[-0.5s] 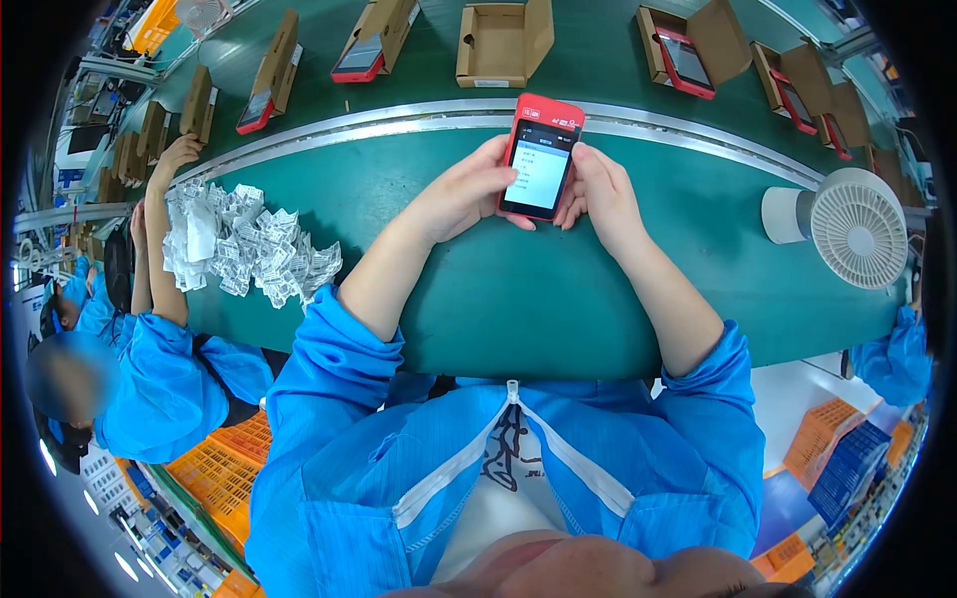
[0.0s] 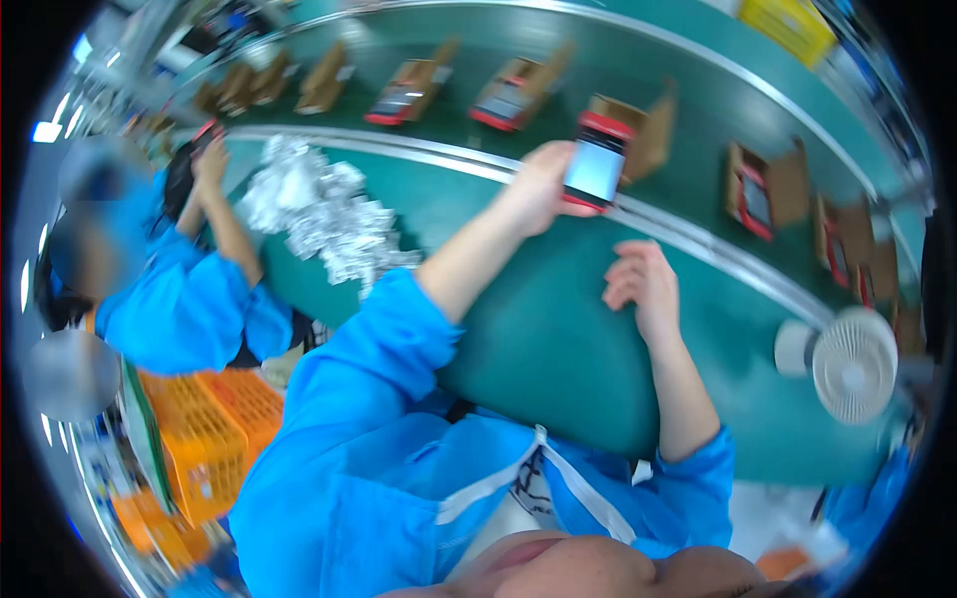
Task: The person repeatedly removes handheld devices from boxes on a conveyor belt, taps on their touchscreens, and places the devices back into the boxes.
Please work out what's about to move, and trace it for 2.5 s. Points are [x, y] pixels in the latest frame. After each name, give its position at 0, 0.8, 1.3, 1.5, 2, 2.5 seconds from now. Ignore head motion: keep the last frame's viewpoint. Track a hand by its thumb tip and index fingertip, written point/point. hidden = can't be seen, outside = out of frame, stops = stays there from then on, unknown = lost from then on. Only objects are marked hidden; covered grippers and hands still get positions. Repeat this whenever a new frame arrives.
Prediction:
red handheld touchscreen terminal: [597, 163] [637, 172] stops
red handheld touchscreen terminal: [502, 102] [502, 102] [534, 99] [500, 101] [670, 237] [636, 230]
left hand: [577, 148]/[598, 150] [529, 141]/[478, 110] [526, 104]/[516, 124] [496, 133]/[507, 133] [622, 290]/[620, 225] [598, 245]/[617, 219]
right hand: [652, 244]/[619, 251] [643, 244]/[611, 253] [638, 243]/[608, 253] [633, 244]/[606, 247] [665, 258]/[643, 229] [650, 239]/[627, 228]

